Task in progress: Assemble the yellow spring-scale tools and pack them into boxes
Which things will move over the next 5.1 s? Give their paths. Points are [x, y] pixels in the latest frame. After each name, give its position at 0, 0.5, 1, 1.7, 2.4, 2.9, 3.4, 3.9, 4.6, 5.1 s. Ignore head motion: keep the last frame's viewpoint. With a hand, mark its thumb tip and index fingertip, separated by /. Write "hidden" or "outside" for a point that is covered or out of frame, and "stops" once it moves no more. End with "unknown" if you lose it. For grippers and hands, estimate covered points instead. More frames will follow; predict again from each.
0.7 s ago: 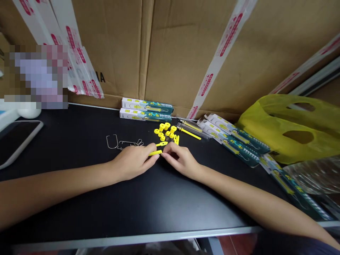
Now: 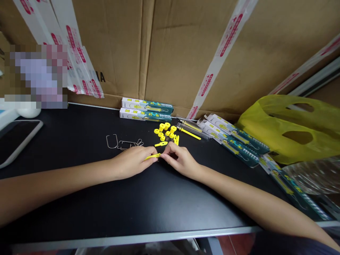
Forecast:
yellow plastic scale rod: [152, 157] [154, 156] [153, 158] [153, 156] [153, 156] [151, 152] [151, 148] [157, 150] [156, 151] [151, 150]
left hand: [157, 158]/[154, 161] [153, 158]/[149, 163] [155, 159]/[149, 165] [154, 158]/[150, 163] [161, 157]/[154, 163] [159, 158]/[151, 164] [157, 157]/[155, 159] [158, 152]/[155, 162] [160, 154]/[155, 162] [159, 151]/[153, 159]
right hand: [161, 156]/[165, 158] [159, 161]/[163, 163] [159, 159]/[168, 161] [159, 160]/[165, 161] [162, 159]/[165, 163] [160, 164]/[164, 165] [157, 161]/[160, 160] [161, 151]/[165, 156] [159, 155]/[163, 157] [155, 168]/[163, 163]

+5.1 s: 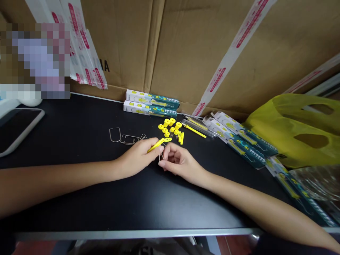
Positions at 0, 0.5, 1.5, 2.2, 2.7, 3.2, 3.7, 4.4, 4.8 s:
yellow plastic scale rod: [156, 146] [162, 148] [161, 153] [159, 155] [160, 154] [161, 156] [160, 154] [160, 154] [157, 154]
small metal wire hook: [161, 157] [166, 151] [165, 153] [162, 160] stops
left hand: [164, 147]/[157, 155] [162, 150]/[157, 155] [164, 154]/[159, 165] [161, 156]/[155, 161] [161, 157]/[155, 161] [163, 157]/[156, 163] [165, 156]/[157, 162] [167, 156]/[160, 162] [166, 158]/[157, 161]
right hand: [159, 164]/[167, 160] [169, 149]/[172, 155] [165, 151]/[175, 156] [164, 150]/[173, 155] [165, 150]/[174, 158] [164, 151]/[175, 159] [164, 150]/[172, 158] [165, 151]/[175, 153] [164, 152]/[172, 153]

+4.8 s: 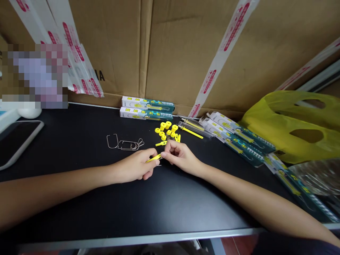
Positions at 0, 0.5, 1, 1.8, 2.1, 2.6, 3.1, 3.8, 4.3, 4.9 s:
left hand: [163, 162]/[155, 165] [160, 160]/[155, 164] [158, 154]/[158, 162] [161, 161]/[155, 167] [161, 162]/[156, 167] [161, 162]/[153, 167] [161, 160]/[154, 169] [162, 161]/[160, 169] [161, 161]/[162, 168] [163, 161]/[157, 170]
right hand: [160, 156]/[169, 157] [161, 157]/[170, 159] [162, 150]/[170, 156] [160, 154]/[169, 159] stops

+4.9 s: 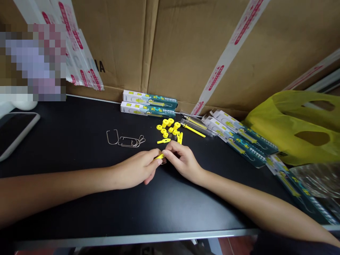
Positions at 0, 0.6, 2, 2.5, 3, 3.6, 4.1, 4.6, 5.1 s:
right hand: [163, 152]/[167, 159] [164, 159]/[173, 159] [164, 162]/[171, 166] [162, 155]/[170, 162] [160, 156]/[167, 165] [160, 155]/[167, 163] [161, 152]/[168, 161] [159, 155]/[166, 164] [164, 152]/[170, 160]

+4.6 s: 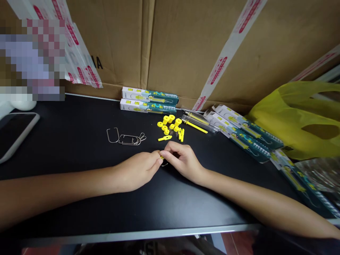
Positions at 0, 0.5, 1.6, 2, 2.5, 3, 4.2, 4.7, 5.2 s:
small metal wire hook: [164, 163] [163, 158] [166, 156] [165, 157] [165, 158] [165, 159] [163, 162] [164, 164] [166, 152]
left hand: [163, 158]/[155, 169] [161, 157]/[155, 162] [164, 156]/[160, 166] [165, 160]/[155, 170] [165, 162]/[154, 167] [165, 163]/[154, 168] [162, 159]/[156, 171] [161, 162]/[159, 174] [166, 153]/[159, 167]
right hand: [160, 152]/[168, 161] [165, 150]/[172, 157] [169, 146]/[178, 156] [166, 152]/[177, 160] [165, 155]/[175, 163] [165, 157]/[177, 162] [163, 152]/[170, 157] [161, 154]/[169, 157] [168, 155]/[175, 157]

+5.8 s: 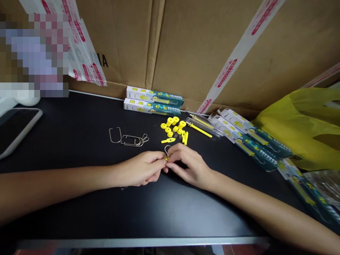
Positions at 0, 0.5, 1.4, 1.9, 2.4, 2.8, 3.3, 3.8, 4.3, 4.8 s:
yellow plastic scale rod: [166, 159] [164, 150] [157, 148] [165, 150] [165, 155] [161, 152] [161, 151] [160, 147] [161, 153] [167, 162]
small metal wire hook: [167, 151] [168, 154] [169, 148] [164, 146] [163, 150] [168, 149] [170, 149] [171, 147] [171, 156] [170, 168]
left hand: [168, 161]/[164, 170] [168, 152]/[161, 162] [168, 151]/[160, 158] [166, 152]/[162, 161] [171, 159]/[166, 168] [168, 152]/[160, 161] [168, 152]/[163, 160] [166, 148]/[162, 156] [168, 159]/[158, 165] [169, 163]/[165, 177]
right hand: [168, 167]/[169, 166] [167, 159]/[176, 152] [164, 159]/[170, 166] [169, 151]/[169, 165] [171, 154]/[176, 165] [166, 157]/[170, 166] [168, 152]/[168, 164] [172, 149]/[176, 160] [172, 157]/[180, 165] [169, 158]/[174, 165]

